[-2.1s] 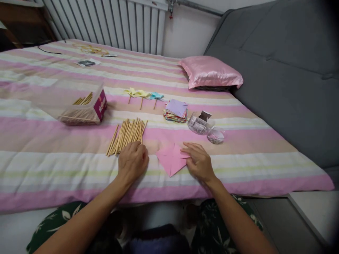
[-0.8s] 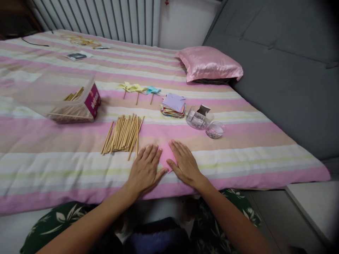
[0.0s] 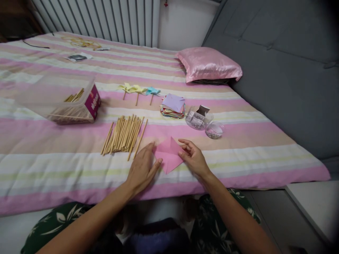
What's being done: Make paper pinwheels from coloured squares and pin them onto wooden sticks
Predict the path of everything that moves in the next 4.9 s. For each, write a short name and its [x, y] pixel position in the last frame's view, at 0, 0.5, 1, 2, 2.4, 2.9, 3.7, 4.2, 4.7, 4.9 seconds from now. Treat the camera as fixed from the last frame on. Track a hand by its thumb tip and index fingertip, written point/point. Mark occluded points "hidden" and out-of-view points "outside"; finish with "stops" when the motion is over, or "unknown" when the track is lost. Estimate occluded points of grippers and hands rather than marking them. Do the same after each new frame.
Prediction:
pink paper square: [169, 155] [164, 171] [163, 169] [157, 187] [165, 166] [155, 161] [156, 164] stops
left hand: [161, 160]/[156, 143] [161, 162]/[165, 156] [165, 165]/[165, 169] [161, 179]/[162, 181] [147, 146]/[156, 157] [156, 156]/[159, 149] [158, 158]/[161, 152] [159, 160]/[163, 157] [158, 157]/[159, 161] [159, 160]/[159, 164]
right hand: [179, 152]/[179, 140] [175, 159]/[173, 144] [170, 157]/[171, 146] [168, 175]/[162, 175] [177, 162]/[174, 161] [174, 165]/[163, 163] [169, 168]/[166, 166] [166, 169]/[165, 169] [167, 165]/[168, 167] [166, 166]/[168, 167]

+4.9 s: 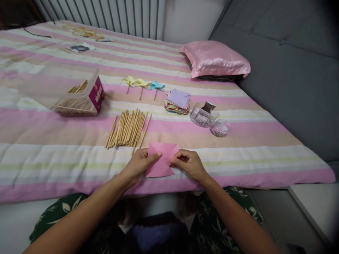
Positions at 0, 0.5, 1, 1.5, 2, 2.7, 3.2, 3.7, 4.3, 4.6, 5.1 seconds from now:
pink paper square: [162, 159] [162, 160] [162, 161] [163, 161] [163, 158] [166, 159] [169, 164] [168, 168] [167, 168] [166, 166] [161, 156]
left hand: [164, 155]/[164, 159] [165, 155]/[165, 160] [167, 160]/[166, 158] [167, 161]/[166, 158] [166, 157]/[165, 153] [170, 163]/[169, 162] [163, 153]/[164, 160] [169, 170]/[169, 170] [168, 168]/[166, 172] [168, 166]/[165, 168] [161, 153]/[163, 152]
right hand: [171, 161]/[172, 162] [169, 162]/[171, 165] [168, 162]/[171, 166] [168, 163]/[171, 164] [167, 163]/[172, 147] [169, 161]/[171, 160] [173, 163]/[170, 156] [170, 167]/[167, 161] [168, 168]/[166, 162] [168, 166]/[169, 160] [182, 154]/[182, 140]

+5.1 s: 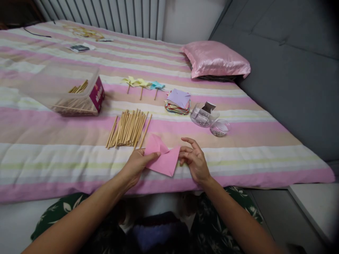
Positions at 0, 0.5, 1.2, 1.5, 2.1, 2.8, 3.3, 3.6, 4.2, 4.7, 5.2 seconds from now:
pink paper square: [162, 156] [160, 155] [162, 157] [163, 157] [163, 157] [164, 158] [164, 158] [164, 156] [168, 158] [170, 166] [169, 167]
left hand: [162, 153]/[164, 152] [160, 151]/[162, 151] [164, 155]/[163, 157] [165, 156]/[163, 158] [166, 158]/[167, 160] [168, 159]/[168, 162] [169, 160]/[168, 161] [166, 156]/[167, 156] [170, 159]/[170, 160] [171, 164]/[172, 163] [172, 164]/[171, 162]
right hand: [183, 154]/[183, 139] [177, 163]/[171, 160] [170, 166]/[170, 164] [169, 161]/[170, 163] [169, 160]/[172, 163] [169, 159]/[172, 163] [168, 160]/[173, 164] [170, 161]/[181, 145] [170, 161]/[172, 162] [172, 165]/[175, 167] [171, 166]/[177, 169]

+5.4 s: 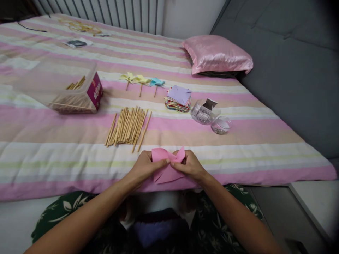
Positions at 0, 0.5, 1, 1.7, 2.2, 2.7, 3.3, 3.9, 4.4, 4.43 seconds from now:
pink paper square: [169, 164] [167, 163] [165, 162] [164, 163] [165, 162] [165, 162] [158, 153] [159, 153] [163, 151] [163, 151]
left hand: [171, 161]/[171, 160] [169, 160]/[170, 159] [167, 157]/[167, 154] [167, 158]/[167, 157] [168, 159]/[168, 157] [169, 160]/[169, 156] [159, 147]/[155, 145] [161, 151]/[158, 152] [163, 151]/[165, 146] [163, 151]/[165, 146]
right hand: [171, 163]/[176, 166] [170, 162]/[174, 160] [171, 159]/[170, 155] [170, 160]/[170, 161] [170, 160]/[171, 160] [170, 160]/[172, 157] [170, 170]/[162, 165] [163, 167]/[162, 166] [168, 159]/[169, 161] [169, 159]/[170, 161]

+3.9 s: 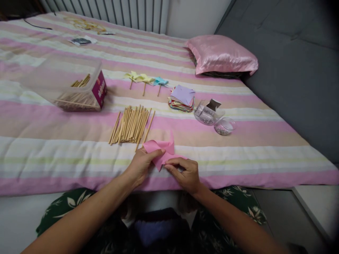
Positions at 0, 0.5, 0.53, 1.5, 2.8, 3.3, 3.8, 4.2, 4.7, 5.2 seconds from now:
pink paper square: [163, 152] [167, 150] [167, 150] [167, 151] [171, 159] [170, 168] [169, 169] [162, 152] [160, 151] [162, 149]
left hand: [166, 151]/[162, 151] [167, 151]/[169, 146] [167, 150]/[169, 146] [170, 152]/[170, 148] [170, 156]/[172, 151] [173, 164]/[171, 166] [170, 168]/[165, 171] [163, 149]/[160, 153] [160, 145]/[156, 148] [164, 149]/[161, 152]
right hand: [166, 166]/[166, 165] [172, 159]/[173, 160] [173, 158]/[173, 160] [172, 156]/[172, 158] [176, 158]/[177, 146] [173, 167]/[170, 152] [171, 170]/[169, 153] [185, 150]/[188, 136] [165, 168]/[156, 161] [166, 162]/[165, 162]

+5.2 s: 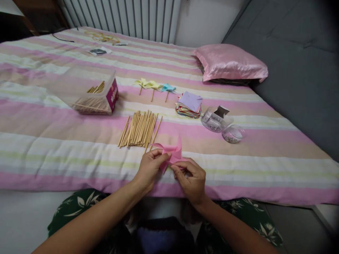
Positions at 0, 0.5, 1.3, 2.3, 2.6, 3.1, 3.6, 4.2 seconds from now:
pink paper square: [171, 154] [173, 153] [174, 154] [175, 155] [175, 155] [173, 156] [176, 159] [179, 161]
left hand: [173, 154]/[169, 157] [175, 155]/[171, 160] [176, 156]/[170, 160] [177, 156]/[171, 162] [178, 157]/[173, 162] [176, 156]/[170, 162] [177, 160]/[174, 163] [180, 164]/[178, 165]
right hand: [174, 167]/[173, 167] [178, 162]/[178, 165] [178, 161]/[179, 164] [178, 160]/[180, 163] [179, 160]/[180, 163] [178, 161]/[179, 164] [179, 161]/[186, 148] [180, 161]/[184, 150]

